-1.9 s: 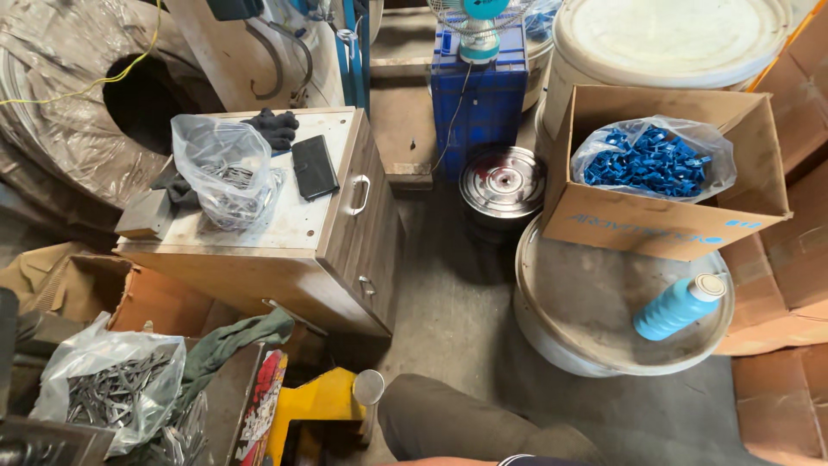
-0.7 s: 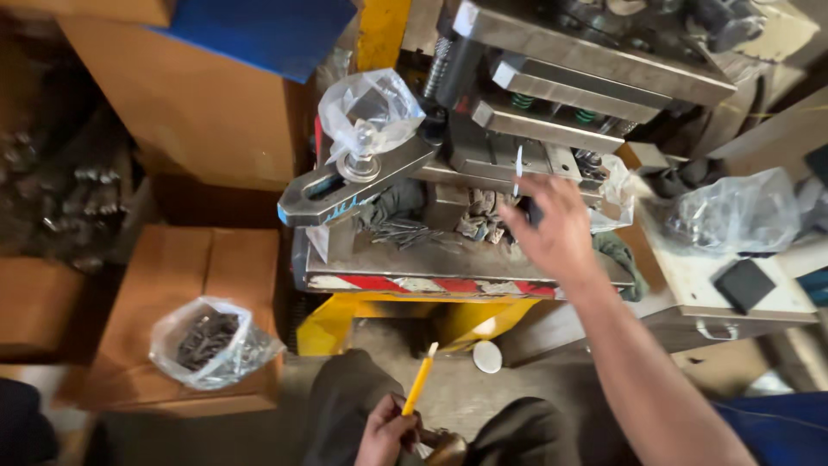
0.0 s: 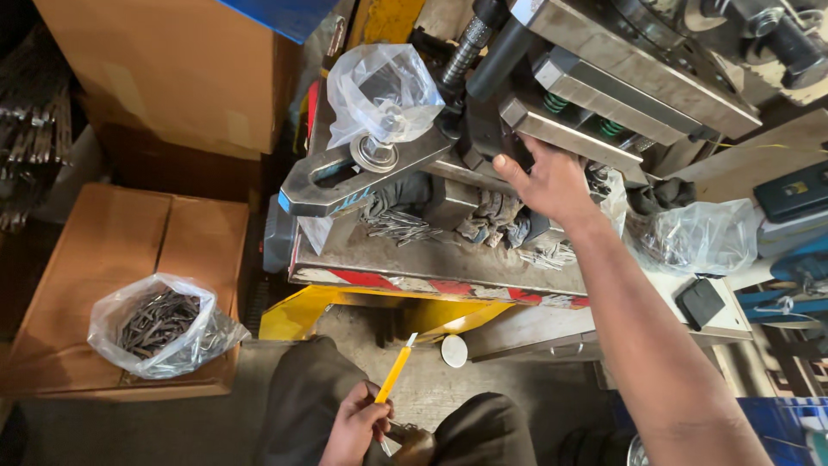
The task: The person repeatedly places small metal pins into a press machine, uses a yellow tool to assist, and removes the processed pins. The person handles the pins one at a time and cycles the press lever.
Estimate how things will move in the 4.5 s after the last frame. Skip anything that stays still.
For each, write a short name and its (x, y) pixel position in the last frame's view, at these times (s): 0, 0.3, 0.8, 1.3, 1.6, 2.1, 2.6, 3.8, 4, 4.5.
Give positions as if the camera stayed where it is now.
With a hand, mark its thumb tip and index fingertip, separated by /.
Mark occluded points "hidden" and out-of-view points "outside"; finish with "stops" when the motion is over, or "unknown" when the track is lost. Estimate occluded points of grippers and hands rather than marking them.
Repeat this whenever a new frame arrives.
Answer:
yellow tool with metal tip: (393, 373) (396, 377) (396, 375) (400, 382) (405, 382) (398, 374) (389, 379) (527, 160) (530, 161) (483, 198)
left hand: (382, 406)/(383, 404) (384, 410)/(382, 408) (384, 410)/(382, 407) (388, 415)/(386, 411) (394, 415)/(391, 412) (388, 411)/(385, 407) (382, 416)/(380, 411) (513, 166)/(513, 161) (517, 167)/(517, 163) (462, 233)/(461, 217)
right hand: (495, 165)/(517, 122) (499, 176)/(518, 132) (510, 176)/(536, 131) (501, 184)/(528, 135) (501, 186)/(529, 138) (490, 188)/(527, 128) (485, 195)/(522, 132) (528, 260)/(528, 245) (532, 263)/(533, 248) (549, 252)/(556, 237)

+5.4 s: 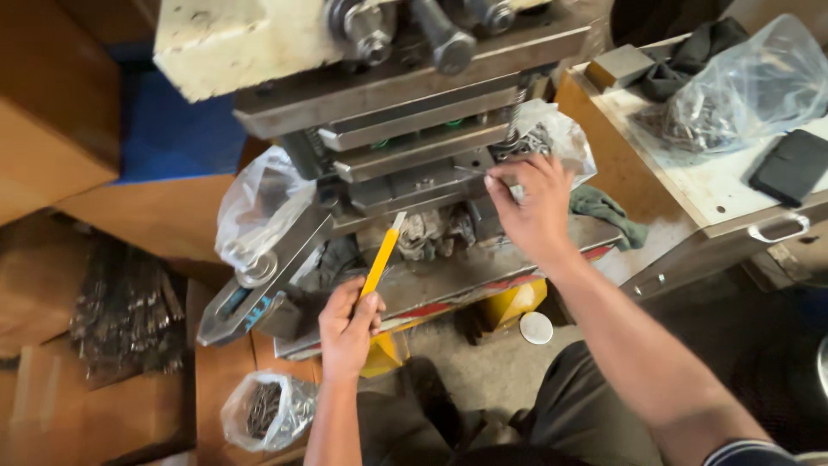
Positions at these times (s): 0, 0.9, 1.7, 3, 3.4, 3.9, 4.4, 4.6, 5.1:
yellow tool with metal tip: (382, 259) (374, 253) (389, 186) (365, 262) (367, 263) (363, 268) (365, 263) stops
left hand: (372, 301)/(369, 285) (365, 293)/(359, 278) (377, 198)/(372, 194) (342, 293)/(340, 283) stops
right hand: (489, 185)/(495, 179) (591, 164)/(608, 146) (531, 236)/(532, 227) (427, 208)/(440, 144) (450, 197)/(445, 167) (458, 194)/(462, 158) (454, 202)/(452, 163) (448, 208)/(445, 169) (466, 174)/(464, 170)

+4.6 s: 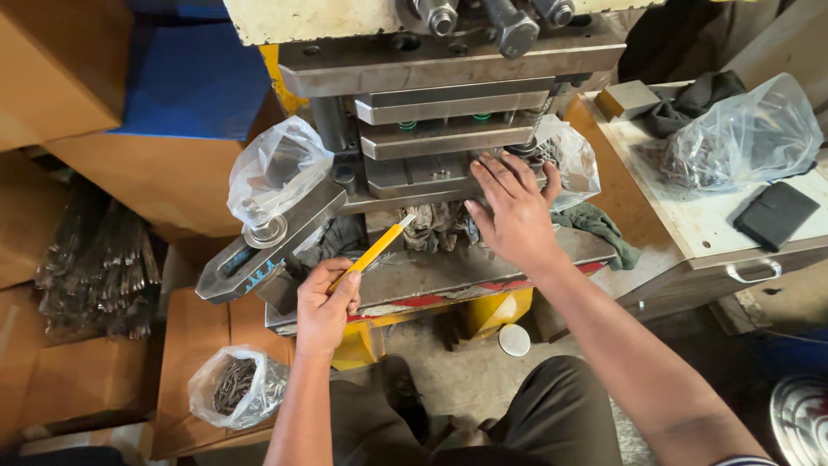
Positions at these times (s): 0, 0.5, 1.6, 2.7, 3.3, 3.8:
small metal pin: hidden hidden hidden (503, 247) (520, 241) (500, 246)
right hand: (471, 205)/(476, 167) (496, 174)/(495, 170) (444, 171)/(466, 129) (524, 254)/(521, 245) (539, 246)/(542, 240) (515, 251)/(517, 243)

